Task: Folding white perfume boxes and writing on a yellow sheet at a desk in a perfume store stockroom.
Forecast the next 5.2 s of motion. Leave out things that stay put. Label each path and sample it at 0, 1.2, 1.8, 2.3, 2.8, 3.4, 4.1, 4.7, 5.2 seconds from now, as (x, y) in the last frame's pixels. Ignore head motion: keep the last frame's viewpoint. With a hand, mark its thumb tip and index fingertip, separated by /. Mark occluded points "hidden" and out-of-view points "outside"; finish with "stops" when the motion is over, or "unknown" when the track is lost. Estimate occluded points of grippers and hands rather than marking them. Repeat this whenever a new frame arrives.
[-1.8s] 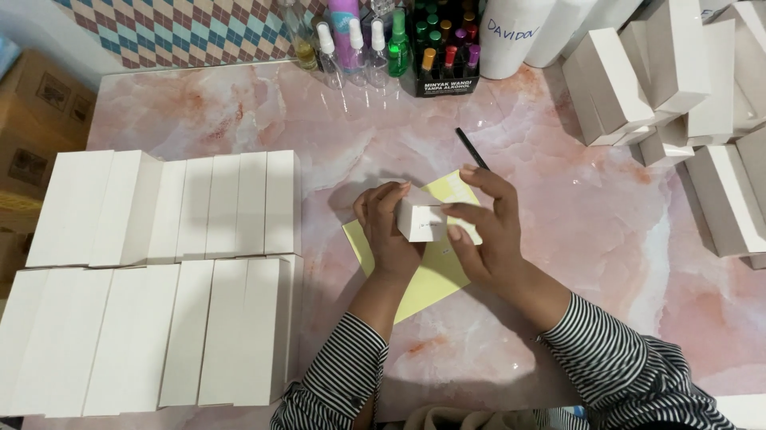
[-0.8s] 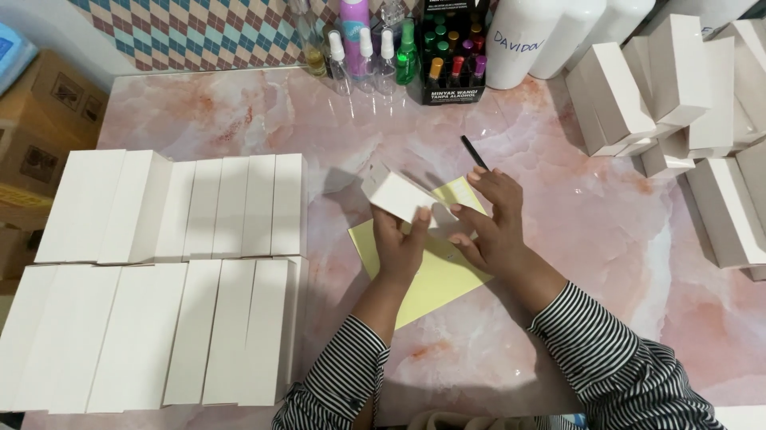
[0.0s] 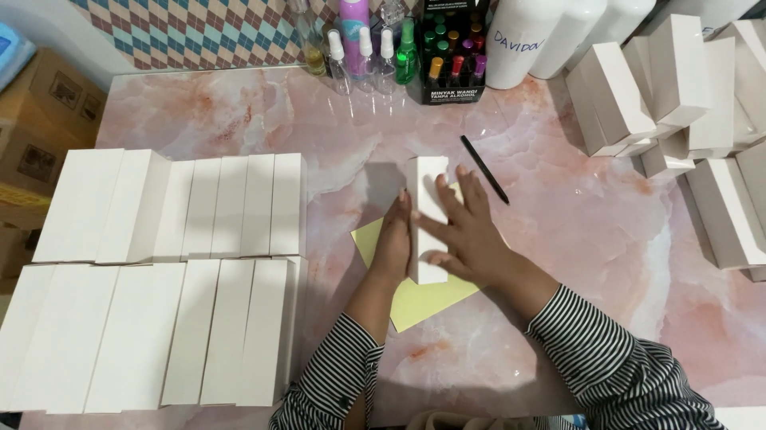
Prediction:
white perfume box with label: (430, 220) (425, 209) (439, 219) (423, 204) (431, 213) (423, 195) (417, 196) (430, 203) (429, 199)
left hand: (400, 196)/(422, 185) (405, 191)/(430, 181) (429, 206)/(438, 183) (403, 189)/(434, 179) (426, 204)/(440, 191) (404, 187)/(422, 182) (407, 191)/(412, 169) (427, 218)/(432, 182) (424, 198)/(429, 171)
right hand: (426, 265)/(408, 213) (426, 315)/(393, 237) (443, 254)/(439, 187) (431, 293)/(404, 226) (445, 245)/(450, 176) (445, 266)/(416, 204) (428, 251)/(424, 196) (445, 251)/(440, 190) (446, 238)/(443, 178)

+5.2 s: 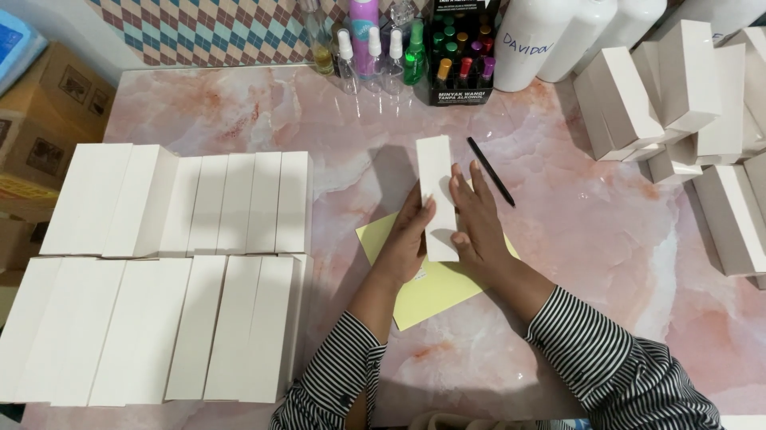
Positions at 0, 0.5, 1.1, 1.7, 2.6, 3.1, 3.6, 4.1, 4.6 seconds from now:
white perfume box with label: (437, 199) (416, 188) (457, 206) (442, 193) (431, 189) (439, 204) (450, 199) (413, 190) (444, 201)
left hand: (432, 198)/(437, 171) (388, 188)/(411, 169) (456, 216)/(458, 190) (418, 196)/(429, 177) (442, 208)/(407, 176) (431, 205)/(414, 188) (440, 211)/(423, 182) (392, 194)/(390, 168) (435, 203)/(439, 181)
right hand: (453, 239)/(451, 178) (433, 278)/(408, 222) (464, 238)/(464, 178) (448, 245)/(445, 181) (455, 238)/(444, 189) (442, 262)/(455, 216) (438, 243)/(497, 185) (422, 258)/(419, 202) (451, 242)/(454, 175)

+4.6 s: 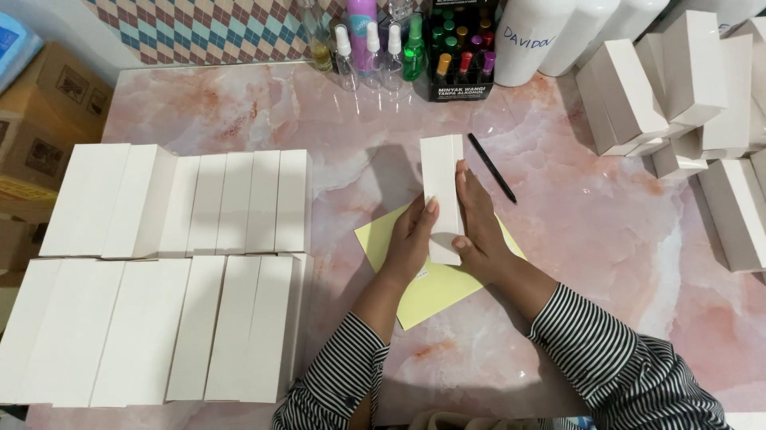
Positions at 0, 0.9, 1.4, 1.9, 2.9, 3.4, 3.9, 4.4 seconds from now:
white perfume box with label: (444, 199) (478, 197) (457, 216) (446, 223) (442, 231) (442, 174) (417, 197) (461, 211)
left hand: (435, 201)/(440, 179) (453, 212)/(461, 198) (420, 203)/(450, 181) (431, 203)/(437, 175) (431, 201)/(452, 201) (364, 188)/(425, 188) (403, 185)/(426, 182) (449, 202)/(459, 221)
right hand: (452, 241)/(455, 173) (461, 217)/(519, 163) (432, 235)/(448, 231) (432, 228)/(448, 195) (470, 209)/(479, 162) (475, 193)/(502, 161) (459, 243)/(427, 197) (463, 214)/(482, 171)

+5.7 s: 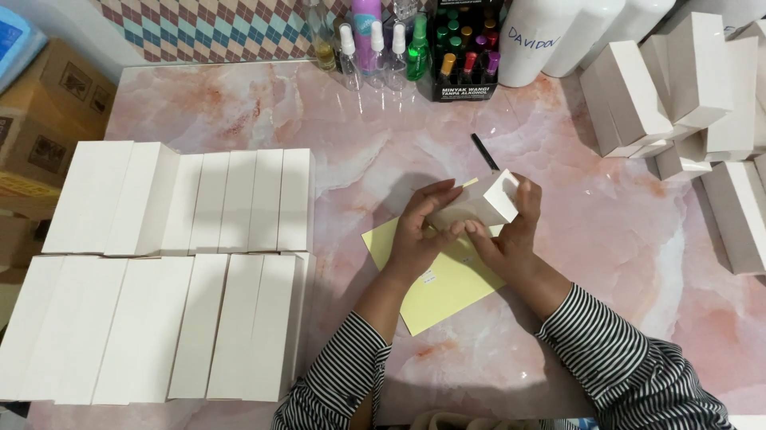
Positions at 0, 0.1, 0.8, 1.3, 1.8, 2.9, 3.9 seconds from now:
white perfume box with label: (475, 204) (481, 202) (422, 184) (479, 206) (421, 188) (463, 212) (423, 200)
left hand: (466, 226)/(458, 189) (472, 235)/(463, 193) (397, 189)/(443, 196) (450, 205)/(455, 241) (421, 184)/(420, 172) (440, 199)/(451, 179) (398, 186)/(365, 167)
right hand: (470, 219)/(529, 180) (477, 222)/(549, 175) (440, 252)/(424, 201) (458, 234)/(501, 170) (436, 226)/(442, 187) (448, 231)/(494, 187) (445, 223)/(459, 192)

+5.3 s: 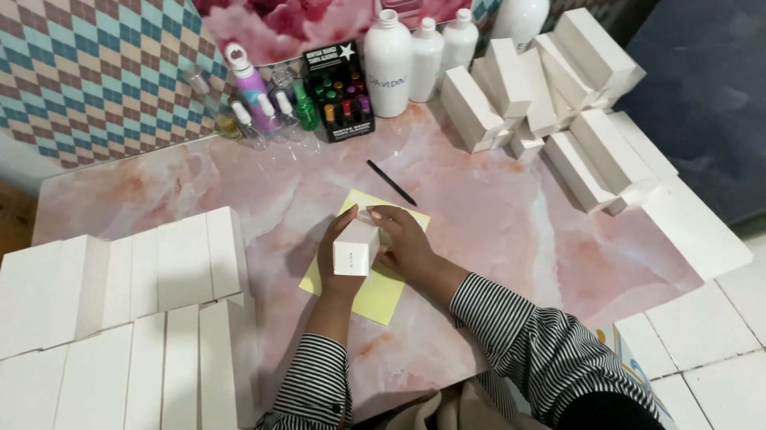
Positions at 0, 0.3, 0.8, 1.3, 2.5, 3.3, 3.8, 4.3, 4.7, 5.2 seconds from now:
white perfume box with label: (357, 245) (373, 272) (418, 304) (385, 334) (136, 236) (114, 261) (116, 277) stops
left hand: (347, 228)/(350, 210) (369, 254)/(373, 231) (426, 310)/(414, 284) (389, 387)/(358, 373) (120, 292)/(96, 259) (100, 314)/(96, 297) (171, 308)/(162, 265) (391, 306)/(402, 261) (453, 299)/(453, 253) (541, 240)/(573, 200)
right hand: (373, 250)/(369, 212) (395, 272)/(403, 250) (439, 321)/(435, 300) (390, 343)/(392, 341) (137, 271)/(141, 245) (107, 300)/(104, 286) (192, 293)/(161, 285) (381, 295)/(377, 286) (438, 273)/(433, 275) (527, 230)/(526, 219)

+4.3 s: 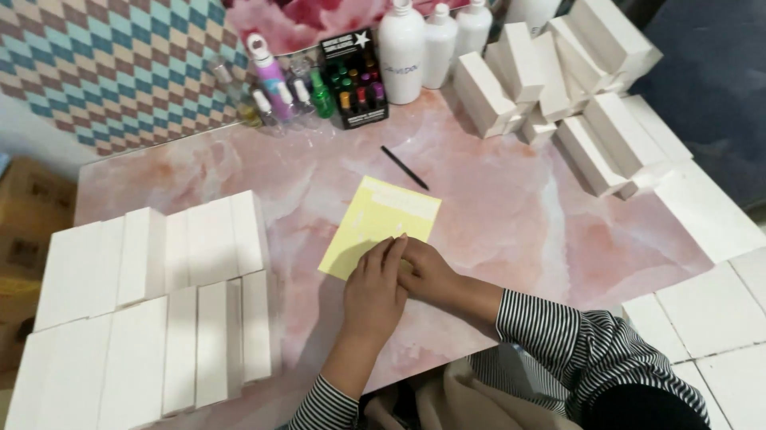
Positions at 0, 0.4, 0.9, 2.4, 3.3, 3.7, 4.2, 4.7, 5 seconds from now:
plain white perfume box: (620, 134) (620, 134) (620, 134) (391, 218) (374, 207) (358, 204) (363, 202) (370, 192) (378, 193)
black pen: (405, 167) (405, 167) (405, 167) (405, 167) (399, 173) (429, 175) (395, 202) (389, 210) (389, 210)
left hand: (395, 281)/(405, 238) (454, 276)/(454, 232) (538, 219)/(569, 179) (389, 210)/(357, 189) (357, 199)/(338, 181) (336, 194)/(330, 179) (342, 194)/(329, 178) (362, 205)/(340, 179) (361, 209)/(352, 177)
right hand: (385, 270)/(381, 262) (439, 251)/(434, 252) (526, 210)/(525, 199) (419, 261)/(426, 243) (407, 177)/(404, 172) (415, 163)/(408, 164) (389, 193)/(378, 191) (385, 205)/(380, 173) (374, 225)/(376, 188)

